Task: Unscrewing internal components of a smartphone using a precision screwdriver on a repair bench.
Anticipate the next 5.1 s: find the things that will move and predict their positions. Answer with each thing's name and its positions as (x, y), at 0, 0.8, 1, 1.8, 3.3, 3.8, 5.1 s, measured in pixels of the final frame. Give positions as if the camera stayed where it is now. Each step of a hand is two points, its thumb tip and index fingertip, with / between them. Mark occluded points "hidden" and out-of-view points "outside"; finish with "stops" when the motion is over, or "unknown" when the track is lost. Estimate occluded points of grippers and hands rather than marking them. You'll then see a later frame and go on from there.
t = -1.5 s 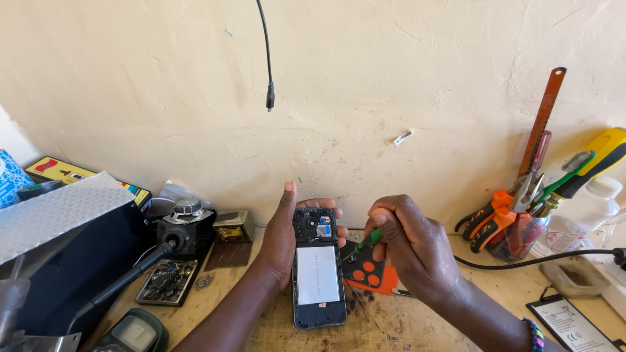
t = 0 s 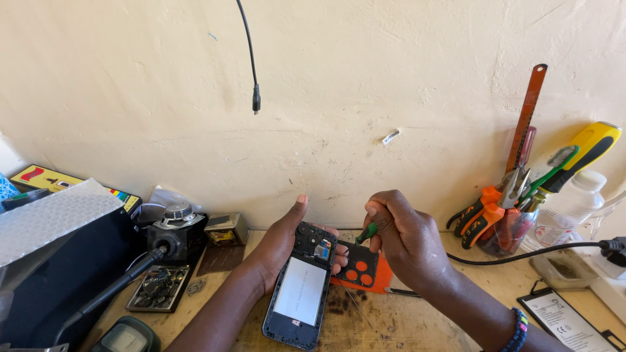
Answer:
black smartphone with exposed battery: (301, 286) (310, 274) (315, 275) (318, 278) (320, 283) (326, 283) (330, 285)
green precision screwdriver: (371, 230) (390, 214) (390, 215) (387, 217) hidden hidden (416, 248)
metal tweezers: (411, 294) (411, 294) (411, 294) (411, 294) (411, 294) (411, 294) (348, 182)
left hand: (304, 195)/(337, 233) (277, 184)/(339, 210) (278, 186)/(344, 209) (299, 203)/(349, 209) (290, 192)/(338, 216) (302, 194)/(354, 218) (314, 204)/(353, 218)
right hand: (373, 211)/(368, 216) (393, 196)/(388, 194) (393, 197)/(389, 195) (380, 220)/(391, 206) (319, 252)/(316, 221) (384, 206)/(376, 221) (365, 174)/(364, 172)

